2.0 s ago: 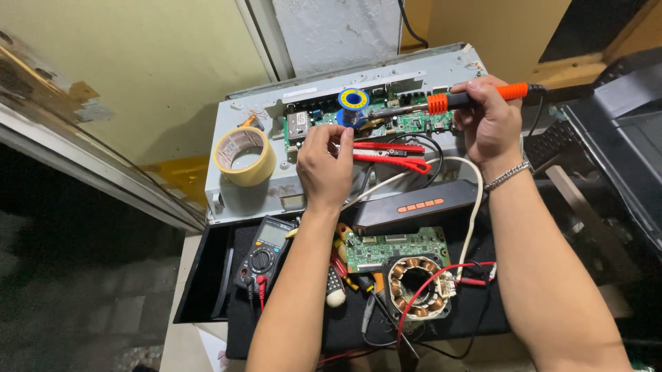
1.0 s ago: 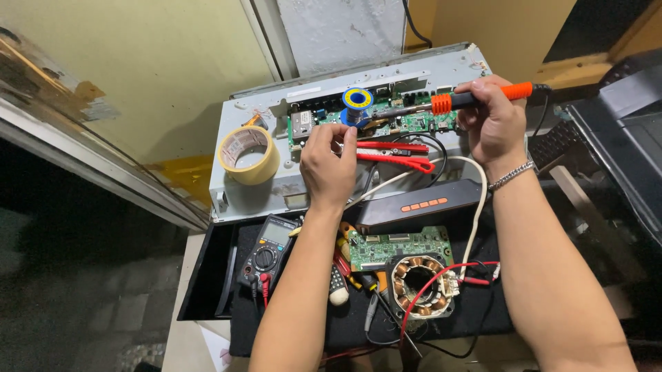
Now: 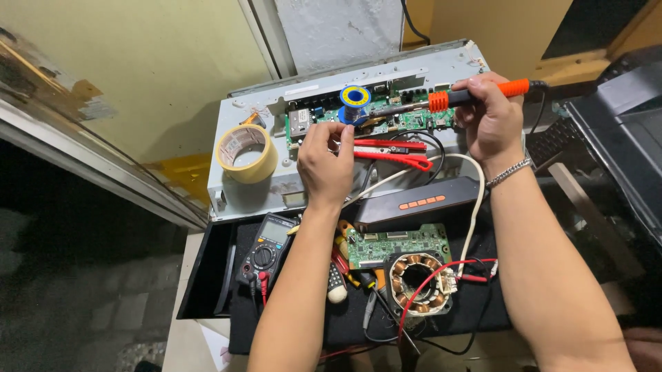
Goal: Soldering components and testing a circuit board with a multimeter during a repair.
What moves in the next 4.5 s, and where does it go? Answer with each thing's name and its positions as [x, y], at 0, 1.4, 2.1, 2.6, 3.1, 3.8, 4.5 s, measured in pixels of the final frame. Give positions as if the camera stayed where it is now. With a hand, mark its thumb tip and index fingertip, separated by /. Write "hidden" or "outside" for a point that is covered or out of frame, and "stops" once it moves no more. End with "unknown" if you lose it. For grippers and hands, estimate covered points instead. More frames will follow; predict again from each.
orange and black soldering iron: [457, 98] [492, 75] [492, 80] [485, 80] [485, 79] [490, 77] [490, 77]
blue and yellow solder spool: [354, 105] [354, 105] [354, 105] [354, 105] [354, 105] [352, 111] [445, 95]
small component with thin wire: [336, 141] [336, 143] [336, 142] [336, 141] [331, 141] [322, 137] [322, 137]
left hand: [348, 127]/[346, 134] [347, 129]/[346, 136] [348, 130]/[348, 137] [347, 130]/[347, 135] [340, 128]/[341, 133] [326, 126]/[328, 131] [329, 125]/[328, 131]
right hand: [472, 78]/[459, 87] [498, 70]/[503, 70] [522, 76]/[516, 103] [492, 81]/[503, 110] [499, 87]/[505, 101] [349, 113]/[341, 90] [438, 102]/[447, 69]

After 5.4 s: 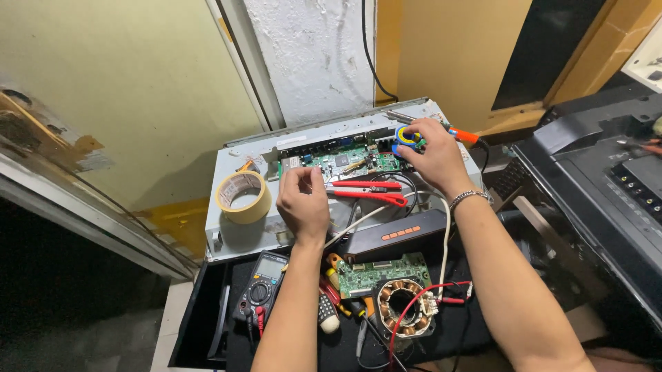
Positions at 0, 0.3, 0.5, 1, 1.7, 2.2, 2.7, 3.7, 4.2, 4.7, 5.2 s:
red utility knife: [368, 190] [368, 190] [368, 190] [368, 190] [368, 190] [368, 190] [368, 190] [355, 189] [335, 133] [297, 142] [294, 138]
small component with thin wire: [309, 178] [310, 177] [305, 175] [302, 171] [304, 172] [310, 179] [312, 176] [304, 178] [305, 184] [318, 190] [314, 189]
left hand: [315, 169]/[314, 175] [316, 168]/[316, 174] [305, 168]/[306, 173] [297, 166]/[297, 170] [297, 167]/[297, 169] [307, 175]/[305, 181] [310, 170]/[309, 176] [304, 172]/[304, 178] [313, 178]/[311, 185] [323, 188]/[321, 195] [318, 183]/[316, 190]
right hand: [401, 149]/[406, 133] [405, 135]/[413, 129] [409, 132]/[415, 125] [446, 116]/[443, 113] [442, 120]/[437, 117] [452, 118]/[446, 115] [450, 118]/[443, 115] [370, 206]/[369, 183] [360, 144]/[363, 130] [306, 142]/[303, 139] [316, 113]/[317, 117]

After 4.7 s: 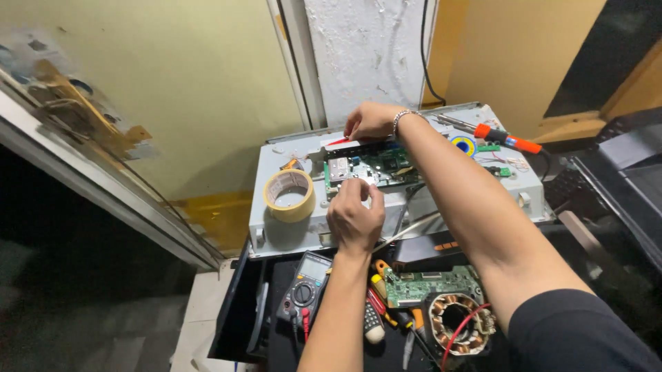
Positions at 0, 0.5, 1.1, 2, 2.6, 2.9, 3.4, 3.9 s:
red utility knife: [343, 142] [356, 136] stops
black speaker with orange buttons: [426, 249] [426, 249] [425, 243] [348, 97] [345, 114] [298, 124] [276, 154] [281, 145]
left hand: [372, 189]/[369, 196] [366, 184]/[363, 191] [362, 181]/[360, 188] [378, 188]/[375, 195] [374, 188]/[374, 192] [374, 190]/[373, 195] [376, 194]/[373, 197] [358, 176]/[359, 182]
right hand: [350, 141]/[347, 138] [374, 113]/[371, 117] [436, 261]/[428, 236] [350, 110]/[342, 82] [335, 119]/[330, 97] [297, 135]/[291, 118] [282, 161]/[270, 144] [265, 97]/[261, 72]

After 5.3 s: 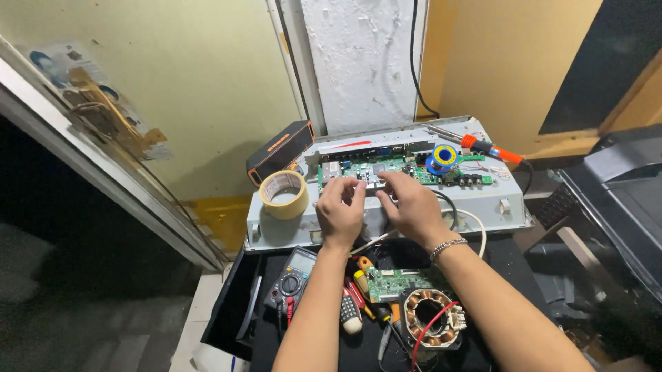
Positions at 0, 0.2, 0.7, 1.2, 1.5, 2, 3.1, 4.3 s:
small component with thin wire: [360, 186] [369, 188] [377, 190] [377, 190] [378, 192] [368, 190] [349, 184] [377, 187]
left hand: [362, 181]/[359, 187] [368, 187]/[365, 192] [378, 193]/[373, 194] [375, 193]/[372, 196] [376, 196]/[373, 199] [363, 187]/[362, 191] [345, 182]/[345, 184] [373, 189]/[373, 187]
right hand: [377, 193]/[376, 177] [376, 193]/[373, 187] [377, 191]/[379, 189] [379, 190]/[380, 189] [380, 189]/[381, 189] [381, 189]/[381, 189] [400, 174]/[400, 177] [380, 186]/[379, 187]

